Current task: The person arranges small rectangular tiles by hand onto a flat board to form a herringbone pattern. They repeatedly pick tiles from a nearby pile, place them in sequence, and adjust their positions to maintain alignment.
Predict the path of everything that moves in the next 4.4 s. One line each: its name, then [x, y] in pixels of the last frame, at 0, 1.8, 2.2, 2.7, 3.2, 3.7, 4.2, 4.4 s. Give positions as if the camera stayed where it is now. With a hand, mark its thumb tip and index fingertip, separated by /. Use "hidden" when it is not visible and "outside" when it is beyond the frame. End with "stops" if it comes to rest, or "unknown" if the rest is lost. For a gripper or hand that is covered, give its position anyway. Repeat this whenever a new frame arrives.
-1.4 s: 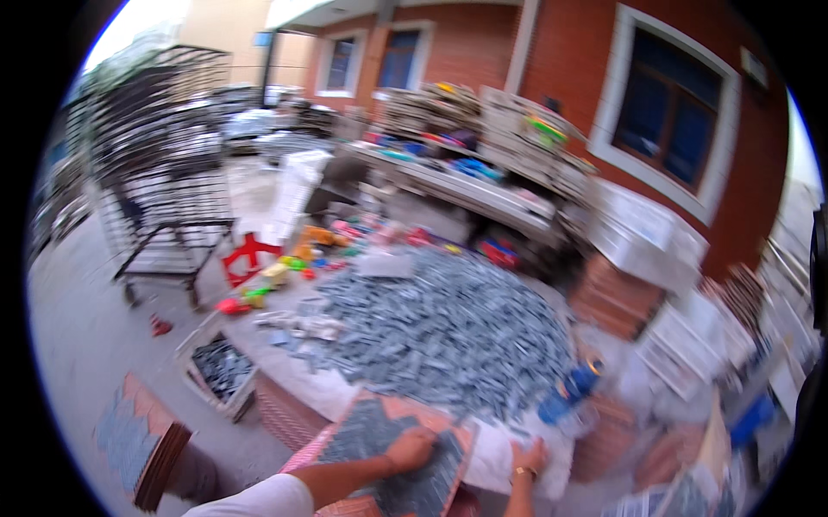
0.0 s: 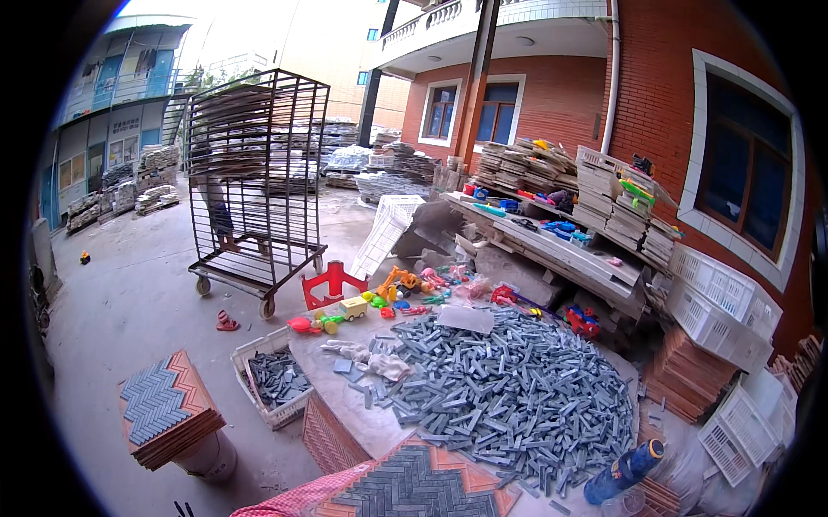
pale-backed herringbone mold tray: [331, 439] [331, 439] [331, 439] [330, 440] [313, 450] [234, 396] [262, 369] [322, 403]
left hand: outside [283, 453]/[295, 449] [265, 374]/[276, 390] [373, 460]/[350, 461] [334, 476]/[329, 473] [229, 426]/[230, 426] [223, 392]/[241, 388] [293, 409]/[315, 410]
right hand: outside outside outside outside outside outside [421, 474]/[449, 443] [497, 507]/[484, 469]

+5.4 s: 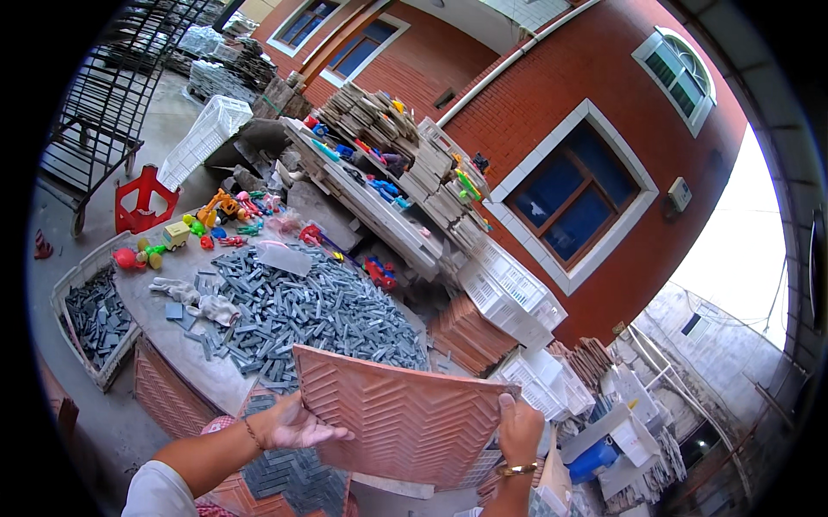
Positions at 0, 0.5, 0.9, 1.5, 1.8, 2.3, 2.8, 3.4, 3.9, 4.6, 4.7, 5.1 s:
pale-backed herringbone mold tray: [399, 416] [396, 372] [381, 344] [298, 437] hidden hidden hidden [293, 443] [302, 464] [180, 386] [188, 392] [213, 413]
left hand: [315, 380]/[348, 405] [406, 481]/[405, 430] [352, 449]/[362, 398] [201, 452]/[202, 424] unknown
right hand: [499, 398]/[506, 411] [496, 365]/[482, 380] [483, 406]/[491, 376] [361, 465]/[352, 449] [276, 401]/[270, 382] [273, 369]/[271, 362] [313, 408]/[312, 387] [328, 481]/[331, 464] [345, 504]/[351, 489] [312, 458]/[331, 443] [315, 458]/[333, 445] [333, 445]/[337, 440]

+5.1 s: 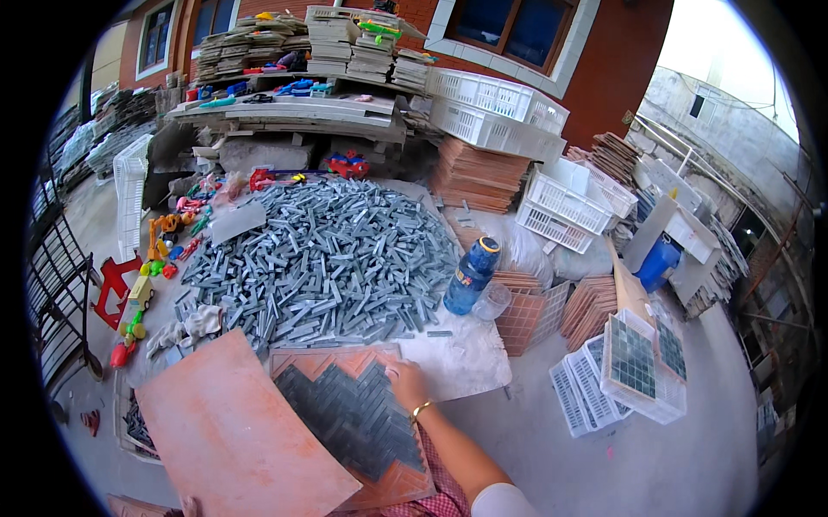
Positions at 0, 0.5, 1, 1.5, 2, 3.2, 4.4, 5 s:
pale-backed herringbone mold tray: [239, 433] [311, 433] [350, 430] [352, 424] [348, 427] [350, 433] stops
left hand: [198, 484]/[201, 467] [243, 483]/[246, 460] [284, 459]/[288, 441] [280, 440]/[285, 435] [277, 446]/[280, 443] [289, 375]/[284, 360] [317, 455]/[293, 429] [289, 423]/[295, 423]
right hand: [388, 374]/[389, 366] [389, 437]/[388, 416] [429, 441]/[428, 423] [429, 431]/[432, 413] [422, 438]/[423, 423] [379, 362]/[380, 348] [403, 429]/[420, 407] [406, 433]/[400, 425]

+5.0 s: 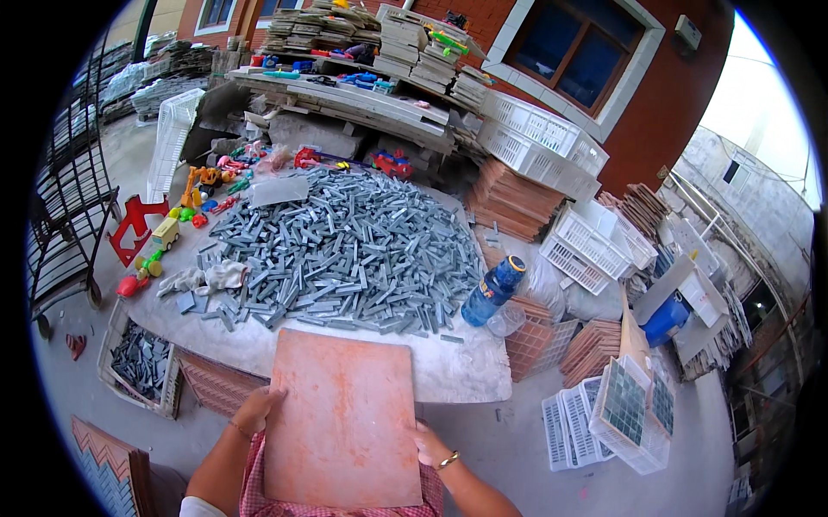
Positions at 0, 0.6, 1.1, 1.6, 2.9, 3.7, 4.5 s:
orange herringbone mold tray: hidden [358, 363] [344, 416] [337, 407] [359, 321] [356, 265] [352, 268]
pale-backed herringbone mold tray: [343, 417] [358, 358] hidden hidden [337, 408] stops
left hand: [285, 391]/[291, 393] [285, 349]/[290, 339] [274, 414]/[288, 401] [265, 406]/[276, 388] [231, 286]/[237, 244] [299, 292]/[297, 269] [234, 438]/[234, 426]
right hand: [397, 427]/[392, 419] [418, 389]/[419, 373] [415, 404]/[405, 390] [409, 406]/[400, 388] [461, 362]/[489, 309] [401, 311]/[421, 295] [413, 389]/[412, 383]

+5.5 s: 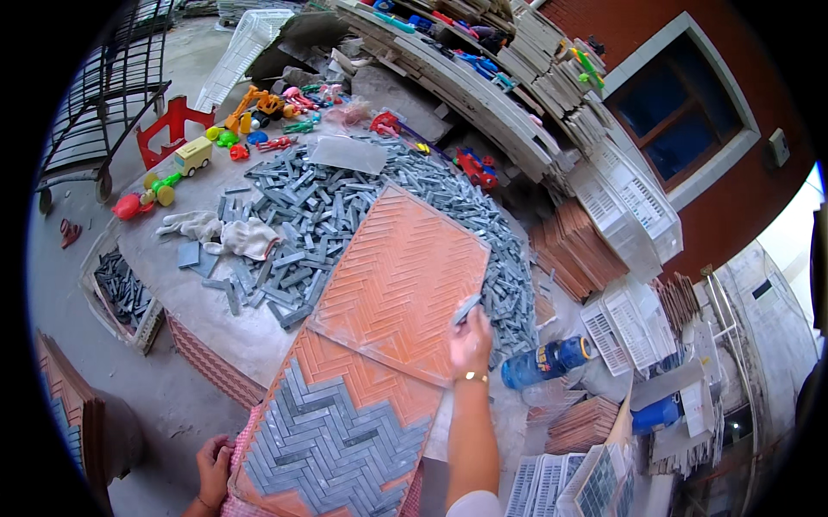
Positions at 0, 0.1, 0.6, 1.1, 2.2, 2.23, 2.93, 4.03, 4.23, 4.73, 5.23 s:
small gray rectangular tile: [466, 309] [461, 341] [413, 466] [405, 472] [395, 484] [395, 485] [390, 483] hidden hidden hidden hidden
right hand: [473, 307]/[468, 303] [471, 336]/[463, 330] [416, 464]/[424, 448] [418, 470]/[423, 463] [397, 479]/[405, 477] [396, 479]/[403, 478] [399, 476]/[413, 466] [326, 479]/[356, 432] [321, 472]/[342, 430] [335, 416]/[322, 400] [349, 412]/[336, 406]

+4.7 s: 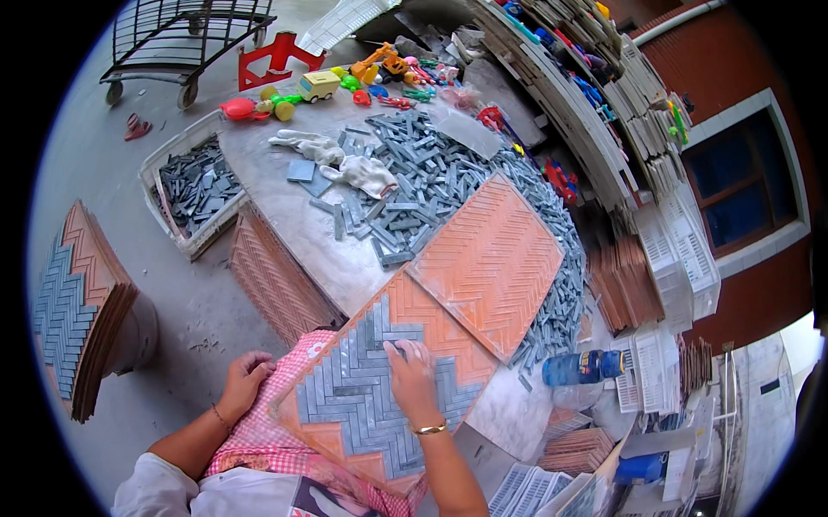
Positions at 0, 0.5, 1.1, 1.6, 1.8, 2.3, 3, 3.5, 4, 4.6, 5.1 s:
small gray rectangular tile: [395, 348] [393, 348] [406, 356] [423, 362] [423, 358] [410, 355] [417, 358] [356, 391] [401, 348] [396, 349] [393, 346]
left hand: [266, 367]/[271, 362] [267, 367]/[270, 360] [267, 366]/[271, 360] [265, 366]/[269, 360] [265, 366]/[270, 362] [266, 367]/[270, 362] [254, 359]/[258, 353] [346, 378]/[343, 390] [283, 357]/[293, 348] [284, 362]/[293, 358] [287, 367]/[296, 364]
right hand: [395, 363]/[389, 343] [411, 361]/[402, 352] [403, 362]/[407, 349] [430, 364]/[418, 360] [426, 367]/[419, 356] [420, 364]/[422, 350] [417, 364]/[419, 360] [369, 401]/[372, 399] [421, 350]/[422, 344] [408, 345]/[413, 342] [398, 350]/[412, 342]

